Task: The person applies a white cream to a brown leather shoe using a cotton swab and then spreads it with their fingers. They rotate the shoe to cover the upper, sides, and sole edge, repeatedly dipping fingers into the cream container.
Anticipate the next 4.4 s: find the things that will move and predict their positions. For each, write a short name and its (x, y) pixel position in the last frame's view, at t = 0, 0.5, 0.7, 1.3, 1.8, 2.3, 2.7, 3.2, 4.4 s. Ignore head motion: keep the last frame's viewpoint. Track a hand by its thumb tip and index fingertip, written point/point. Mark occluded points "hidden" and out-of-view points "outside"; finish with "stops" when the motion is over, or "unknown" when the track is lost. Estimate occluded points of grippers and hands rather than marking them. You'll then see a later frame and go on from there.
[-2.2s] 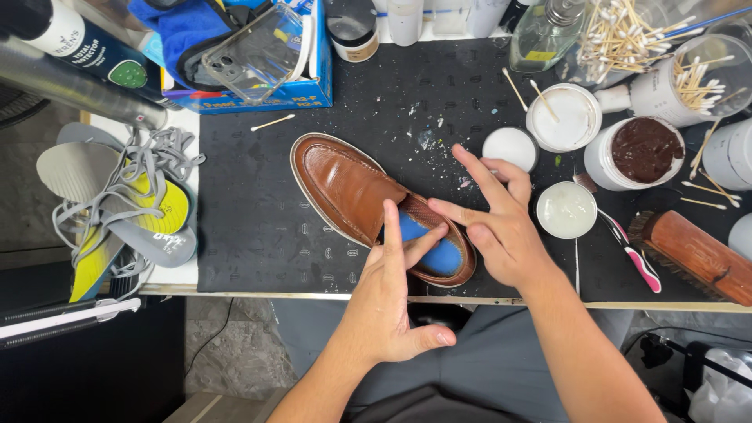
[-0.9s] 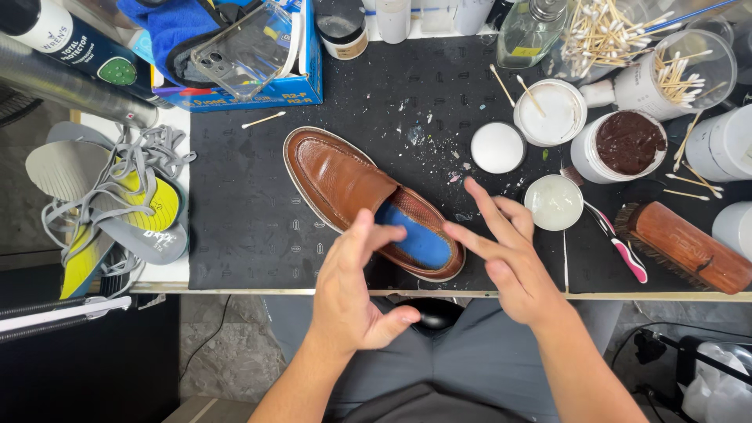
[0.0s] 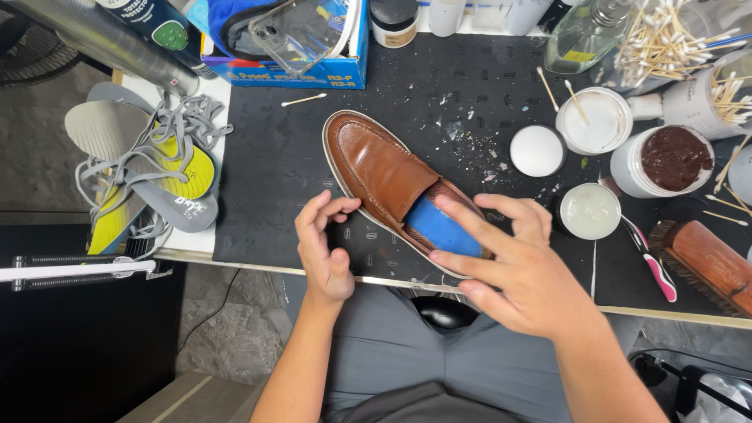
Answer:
brown leather loafer: (407, 193) (407, 193) (407, 193) (416, 199) (448, 215) (449, 213) (453, 212) (446, 217) (441, 196)
left hand: (341, 252)/(324, 192) (305, 242)/(320, 194) (336, 260)/(344, 216) (501, 324)/(492, 177) (456, 301)/(455, 111) (456, 317)/(442, 118) (466, 323)/(455, 131) (472, 310)/(461, 133) (498, 314)/(420, 149)
right hand: (467, 287)/(439, 259) (500, 279)/(477, 254) (605, 253)/(595, 229) (596, 249)/(590, 227) (524, 276)/(511, 222) (501, 285)/(500, 243) (501, 283)/(505, 245) (489, 278)/(489, 241) (479, 296)/(506, 234)

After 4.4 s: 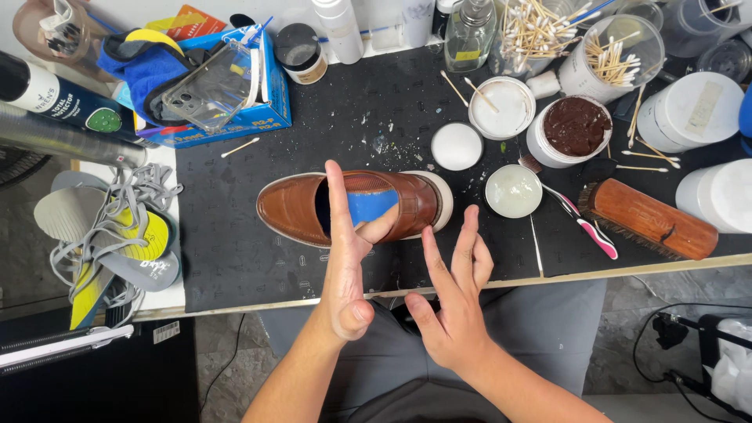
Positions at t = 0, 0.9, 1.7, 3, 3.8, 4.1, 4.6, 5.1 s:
brown leather loafer: (353, 208) (352, 236) (350, 254) (348, 250) (354, 237) (361, 234) (365, 228) (358, 237)
left hand: (361, 307)/(325, 169) (425, 264)/(380, 177) (404, 398)/(347, 258) (418, 396)/(365, 250) (423, 355)/(397, 210) (408, 347)/(402, 216) (404, 319)/(412, 193) (399, 320)/(413, 184)
right hand: (410, 293)/(429, 231) (509, 240)/(502, 212) (468, 269)/(441, 235) (464, 287)/(436, 244) (482, 286)/(454, 246) (463, 290)/(449, 258) (465, 285)/(455, 247) (439, 297)/(447, 257)

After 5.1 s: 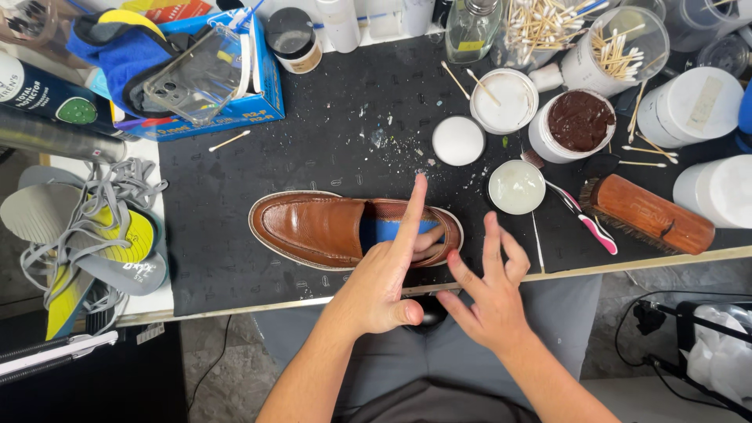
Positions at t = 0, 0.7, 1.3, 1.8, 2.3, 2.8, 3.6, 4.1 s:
brown leather loafer: (356, 231) (355, 231) (360, 226) (349, 223) (347, 223) (350, 221) (350, 220) (356, 203)
left hand: (409, 320)/(411, 174) (412, 289)/(387, 163) (419, 278)/(385, 151) (437, 220)/(426, 150) (440, 205)/(431, 148) (447, 212)/(414, 135) (233, 316)/(256, 256) (288, 330)/(298, 260)
right hand: (436, 289)/(444, 248) (419, 273)/(459, 215) (398, 287)/(450, 223) (446, 265)/(452, 227) (430, 261)/(438, 225) (426, 261)/(434, 225) (415, 244)/(433, 205) (408, 257)/(381, 226)

